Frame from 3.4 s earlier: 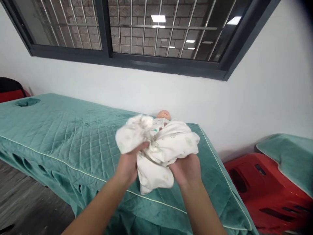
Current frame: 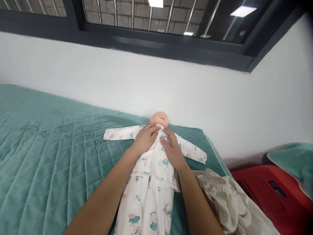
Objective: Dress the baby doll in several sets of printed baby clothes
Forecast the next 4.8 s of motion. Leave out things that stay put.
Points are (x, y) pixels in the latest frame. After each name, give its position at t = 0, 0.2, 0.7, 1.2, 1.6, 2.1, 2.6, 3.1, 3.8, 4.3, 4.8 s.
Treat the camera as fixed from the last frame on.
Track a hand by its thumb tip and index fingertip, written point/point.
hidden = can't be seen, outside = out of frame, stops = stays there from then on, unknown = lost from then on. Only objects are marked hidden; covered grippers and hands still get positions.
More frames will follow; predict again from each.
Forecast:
left hand: (158, 130)/(162, 128) (157, 131)/(160, 128) (157, 130)/(160, 127) (158, 131)/(162, 132) (157, 137)/(159, 137) (158, 137)/(159, 137) (157, 140)/(159, 140) (155, 149)/(157, 152) (154, 154)/(156, 154) stops
right hand: (161, 137)/(162, 129) (161, 143)/(163, 132) (161, 147)/(163, 136) (161, 148)/(161, 137) (163, 148)/(160, 141) (163, 148)/(159, 139) (163, 148)/(162, 139) (161, 150)/(164, 138) (158, 153)/(164, 136) stops

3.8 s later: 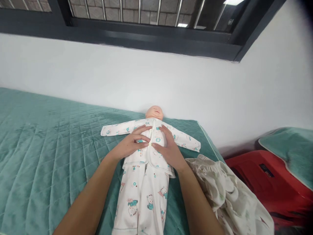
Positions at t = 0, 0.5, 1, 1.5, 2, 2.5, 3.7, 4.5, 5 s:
white printed baby shirt: (151, 144) (150, 144) (150, 144) (150, 144) (150, 143) (172, 146) (173, 155) (177, 144) (176, 147)
left hand: (149, 144)/(151, 144) (149, 145)/(152, 144) (151, 145)/(150, 144) (150, 145)/(153, 143) (140, 130)/(139, 131) (135, 127)/(133, 130) (133, 127)/(135, 122) (122, 125)/(126, 119) (124, 125)/(126, 120)
right hand: (154, 143)/(159, 128) (153, 143)/(159, 128) (153, 142)/(158, 128) (157, 143)/(152, 138) (158, 143)/(152, 145) (175, 134)/(170, 133) (171, 134)/(170, 127) (180, 129)/(179, 129) (166, 122)/(162, 114)

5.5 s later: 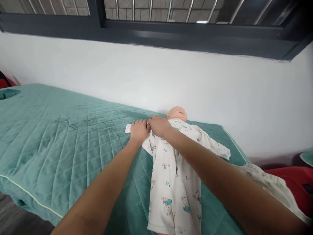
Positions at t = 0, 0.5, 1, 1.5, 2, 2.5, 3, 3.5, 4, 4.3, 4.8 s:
white printed baby shirt: (191, 134) (191, 135) (152, 141) (155, 141) (152, 142) (151, 141) (207, 154) (208, 158) (207, 155) (206, 158) (205, 157)
baby doll: (176, 127) (176, 127) (181, 129) (186, 136) (181, 131) (177, 134) (177, 134) (177, 134) (173, 127) stops
left hand: (149, 124)/(147, 126) (149, 123)/(147, 125) (145, 124)/(146, 118) (144, 126)/(146, 123) (147, 127)/(149, 119) (141, 127)/(143, 120) (148, 130)/(149, 118) (200, 136)/(196, 135) (196, 135)/(195, 134) (197, 137)/(196, 135) (199, 141)/(200, 141)
right hand: (153, 127)/(150, 125) (152, 127)/(151, 127) (153, 129)/(150, 124) (163, 124)/(160, 120) (155, 128)/(154, 122) (195, 132)/(192, 127) (205, 136)/(200, 133) (204, 135)/(201, 135) (208, 135)/(204, 137) stops

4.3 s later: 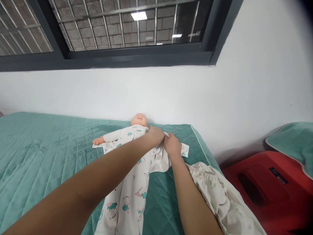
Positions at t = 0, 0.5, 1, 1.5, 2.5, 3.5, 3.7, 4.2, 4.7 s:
white printed baby shirt: (161, 157) (161, 156) (162, 156) (161, 155) (161, 154) (157, 152) stops
white printed baby pants: (129, 188) (129, 188) (129, 188) (129, 188) (129, 188) (124, 174) (124, 176) (123, 180) (121, 188)
baby doll: (134, 133) (134, 134) (135, 134) (132, 134) (130, 136) (134, 141) stops
left hand: (159, 139)/(160, 136) (160, 142)/(163, 141) (162, 139)/(163, 139) (159, 137)/(162, 134) (159, 137)/(161, 132) (128, 135)/(128, 128) (128, 136)/(129, 130) (126, 138)/(125, 140) (125, 139)/(123, 146)
right hand: (167, 136)/(167, 138) (167, 136)/(166, 138) (168, 136)/(167, 135) (171, 135)/(169, 133) (179, 135)/(179, 132) (137, 137)/(141, 129) (134, 140)/(140, 130) (134, 142)/(138, 140) (131, 145)/(131, 145)

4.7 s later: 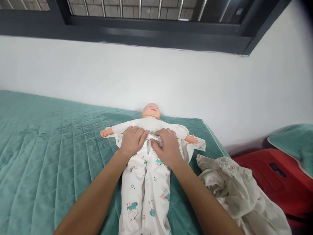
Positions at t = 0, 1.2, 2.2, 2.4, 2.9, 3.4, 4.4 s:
white printed baby pants: (146, 183) (148, 186) (147, 182) (147, 181) (148, 187) (146, 190) (146, 194)
left hand: (147, 131)/(143, 139) (130, 148)/(131, 151) (137, 149)/(134, 144) (137, 153)/(133, 154) (137, 176)/(132, 170) (135, 176)/(131, 172) (133, 190)/(130, 186)
right hand: (154, 139)/(154, 138) (165, 162)/(168, 162) (157, 173)/(158, 160) (157, 170)/(160, 161) (160, 170)/(166, 172) (159, 194)/(168, 203) (161, 196)/(167, 204)

